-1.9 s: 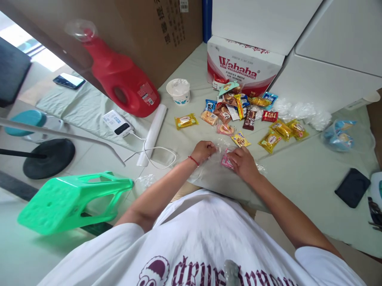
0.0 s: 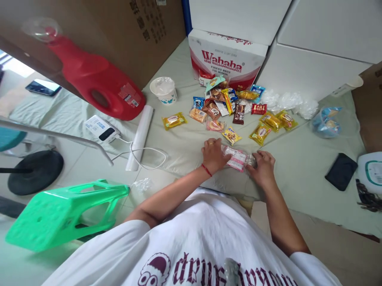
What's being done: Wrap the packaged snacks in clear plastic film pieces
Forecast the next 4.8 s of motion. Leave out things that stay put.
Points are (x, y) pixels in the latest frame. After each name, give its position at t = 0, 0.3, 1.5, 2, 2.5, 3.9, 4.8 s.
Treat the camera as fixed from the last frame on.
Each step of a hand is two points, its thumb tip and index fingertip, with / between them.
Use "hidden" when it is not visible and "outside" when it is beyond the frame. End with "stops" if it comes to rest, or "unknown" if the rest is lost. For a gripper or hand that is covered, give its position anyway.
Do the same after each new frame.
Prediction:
pink snack packet: (236, 159) (239, 156) hidden hidden (339, 119) stops
clear plastic film piece: (238, 159) (239, 157) hidden hidden (339, 119) stops
white paper cup: (164, 90) (164, 90) (164, 90) (162, 88) (224, 129) (253, 148) hidden
left hand: (230, 156)/(223, 145) (232, 156)/(227, 150) (180, 166)/(180, 160) (171, 100)/(168, 95) (215, 142)/(215, 147) (240, 152)/(244, 155) (203, 155)/(205, 155)

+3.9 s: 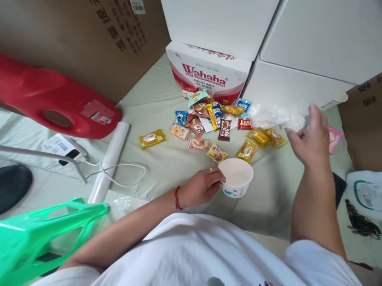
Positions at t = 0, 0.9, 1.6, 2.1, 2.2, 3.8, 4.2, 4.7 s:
white paper cup: (235, 177) hidden (341, 112) stops
clear plastic film piece: hidden hidden (289, 104) (218, 156) (201, 166) (198, 193) (210, 190) (208, 185)
left hand: (220, 183)/(225, 187) (181, 184)/(184, 183) (177, 191)/(179, 192) (193, 176)/(196, 169) (198, 174)/(201, 167) unknown

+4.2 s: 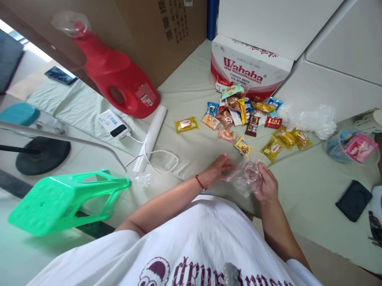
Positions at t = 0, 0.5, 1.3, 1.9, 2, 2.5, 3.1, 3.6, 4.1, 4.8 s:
clear plastic film piece: (242, 175) (239, 171) (230, 163) (225, 168) (223, 168) (228, 177) (226, 175) (234, 175) (234, 172) (229, 171)
yellow cookie packet: (243, 146) (243, 146) (243, 146) (243, 146) (243, 146) (243, 146) (243, 146) (243, 146) (287, 136) (230, 169)
left hand: (231, 154)/(230, 161) (224, 154)/(218, 157) (191, 149)/(184, 145) (233, 194)/(226, 197) (236, 195)/(227, 195) (208, 193)/(203, 191) (215, 154)/(213, 159) (221, 161)/(226, 157) (227, 169)/(231, 158) (211, 160)/(216, 151)
right hand: (258, 166)/(255, 169) (266, 166)/(263, 173) (231, 186)/(229, 185) (237, 192)/(235, 192) (232, 191)/(232, 192) (251, 182)/(254, 183) (243, 165)/(242, 166) (256, 148)/(256, 147) (275, 141)/(275, 139) (241, 135)/(238, 134)

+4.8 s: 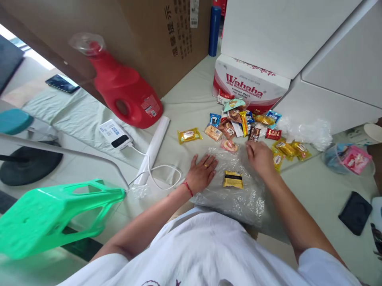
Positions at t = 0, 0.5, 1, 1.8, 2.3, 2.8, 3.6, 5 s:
clear plastic film piece: (232, 183) (232, 183) (232, 184) (233, 192) (239, 192) (234, 185) stops
yellow cookie packet: (233, 180) (233, 180) (233, 180) (234, 174) (235, 177) (234, 170) hidden (234, 169)
pale orange snack packet: (213, 133) (228, 135) (234, 185) (234, 185) (238, 189) (236, 176) (240, 174) (240, 183)
right hand: (244, 147)/(241, 145) (228, 145)/(230, 130) (240, 174)/(239, 155) (249, 185)/(241, 185) (248, 178)/(242, 176) (249, 174)/(243, 167) (245, 187)/(241, 181) (245, 206)/(242, 194)

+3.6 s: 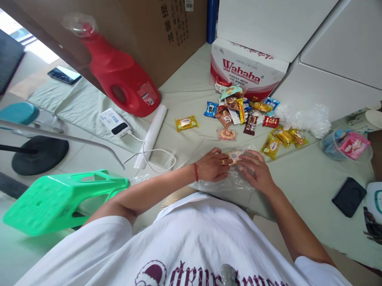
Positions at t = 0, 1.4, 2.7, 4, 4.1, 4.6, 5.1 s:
clear plastic film piece: (233, 168) (232, 168) (232, 162) (225, 157) (223, 157) (226, 155) (227, 155)
pale orange snack packet: (235, 157) (235, 167) (237, 158) (227, 153) stops
left hand: (228, 172)/(228, 171) (230, 170)/(233, 166) (234, 161)/(233, 165) (217, 158)/(219, 160) (207, 144)/(210, 149) (221, 170)/(227, 166) (220, 182)/(227, 169)
right hand: (241, 171)/(236, 165) (240, 189)/(237, 178) (246, 172)/(243, 169) (233, 152)/(233, 154) stops

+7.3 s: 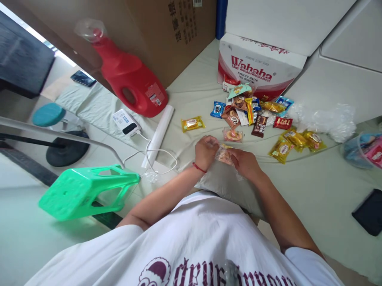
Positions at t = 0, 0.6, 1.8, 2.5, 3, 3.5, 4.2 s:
clear plastic film piece: (226, 155) (240, 158) (237, 159) outside (377, 144) (380, 142) (380, 142)
yellow cookie packet: hidden hidden (237, 159) outside (377, 144) (380, 142) (380, 142)
pale orange snack packet: (226, 156) (232, 156) (238, 163) hidden hidden hidden hidden
crumpled clear plastic film piece: hidden hidden hidden hidden hidden (333, 123) (242, 155)
left hand: (219, 146)/(219, 145) (229, 157)/(230, 155) (235, 169)/(242, 162) (205, 177)/(210, 175) (208, 176)/(213, 175) (198, 169)/(206, 167) (236, 157)/(237, 158)
right hand: (231, 156)/(225, 152) (246, 150)/(244, 146) (248, 160)/(234, 160) outside outside (327, 127)/(325, 126) (244, 162)/(246, 164)

